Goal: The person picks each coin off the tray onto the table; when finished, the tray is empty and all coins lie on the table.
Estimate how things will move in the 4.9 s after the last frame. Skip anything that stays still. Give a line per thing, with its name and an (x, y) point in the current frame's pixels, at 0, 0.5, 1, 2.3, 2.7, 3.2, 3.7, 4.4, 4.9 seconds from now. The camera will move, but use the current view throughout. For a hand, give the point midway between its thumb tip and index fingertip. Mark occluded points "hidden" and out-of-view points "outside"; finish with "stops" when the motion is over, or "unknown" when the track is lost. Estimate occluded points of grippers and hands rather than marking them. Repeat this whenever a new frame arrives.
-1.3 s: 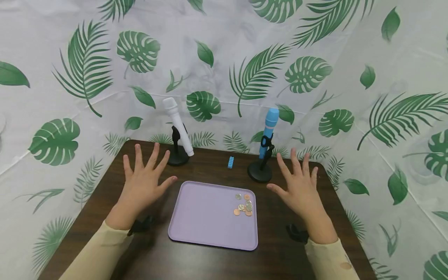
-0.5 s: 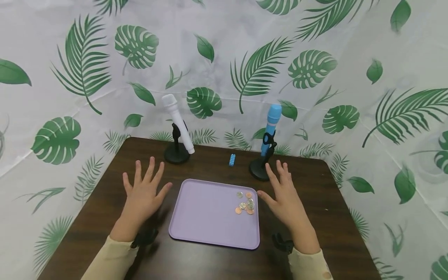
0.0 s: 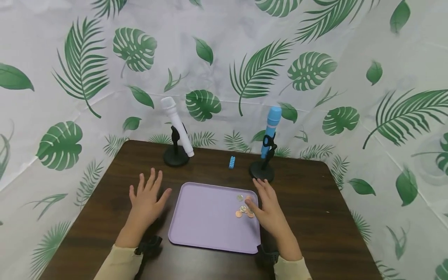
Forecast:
silver coin: (243, 209) (243, 209) (243, 206) hidden (272, 195) stops
silver coin: (251, 208) (251, 208) (251, 208) (251, 208) (251, 208) (251, 208) (250, 205) (252, 205) (279, 195)
left hand: (168, 181) (175, 183) (180, 190) unknown
right hand: (252, 190) (249, 198) (245, 207) (277, 195) (275, 196) (273, 195) (251, 206) (258, 206) (281, 193)

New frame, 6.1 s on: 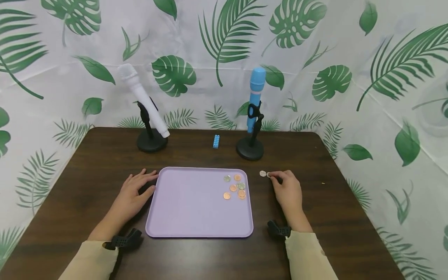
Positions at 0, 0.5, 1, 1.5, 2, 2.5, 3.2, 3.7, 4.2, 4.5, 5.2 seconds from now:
copper coin: (242, 193) (242, 193) (242, 193) (241, 192) (261, 187) (281, 181) (278, 182) (276, 174) stops
right hand: (272, 176) (275, 171) (241, 192) (241, 195) (253, 184) (284, 175) (282, 179) (280, 175) (269, 173) (243, 186) (251, 182)

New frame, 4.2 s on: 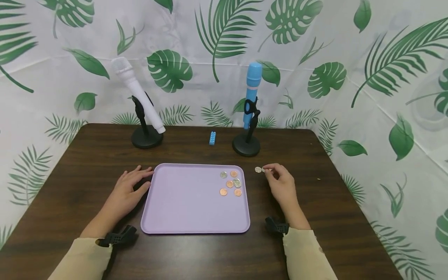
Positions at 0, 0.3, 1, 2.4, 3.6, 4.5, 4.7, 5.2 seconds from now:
silver coin: (237, 184) (237, 184) (243, 179) (279, 171) stops
copper coin: (238, 192) (238, 192) (238, 192) (238, 192) (238, 192) (239, 194) (241, 185) (280, 167)
right hand: (265, 170) (240, 183) (248, 179) (284, 174) (246, 185) (241, 194) (245, 187) (282, 165)

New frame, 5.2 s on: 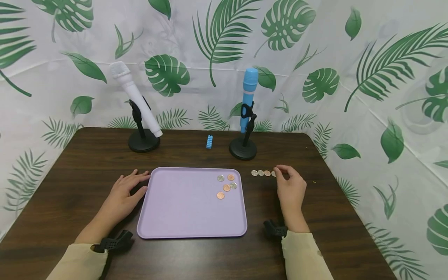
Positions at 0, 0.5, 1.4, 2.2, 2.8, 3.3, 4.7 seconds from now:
silver coin: (233, 185) (233, 185) (233, 185) (233, 185) (233, 189) (235, 189) (256, 179)
right hand: (278, 168) (291, 174) (284, 176) (248, 176) (234, 189) (238, 191) (261, 180)

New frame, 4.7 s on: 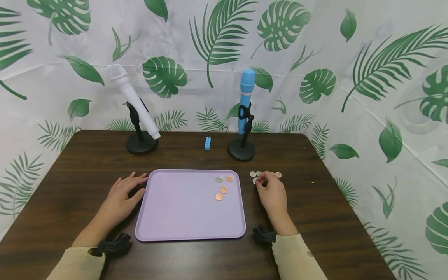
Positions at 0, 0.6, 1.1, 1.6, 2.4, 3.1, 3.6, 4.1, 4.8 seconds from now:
copper coin: (224, 190) (224, 190) (224, 190) (224, 190) (227, 195) (247, 184) (261, 176) (262, 179) (261, 180)
right hand: (259, 181) (257, 180) (257, 182) (233, 189) (228, 197) (236, 187) (263, 176) (266, 177) (265, 180)

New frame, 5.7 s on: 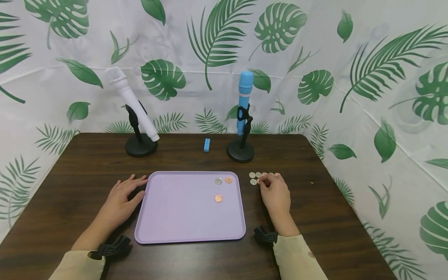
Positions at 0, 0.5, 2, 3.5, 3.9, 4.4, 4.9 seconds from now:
copper coin: (218, 198) (218, 198) hidden (266, 181) stops
right hand: (263, 180) (231, 192) (237, 190) (272, 181) (271, 181) (256, 176) (233, 189)

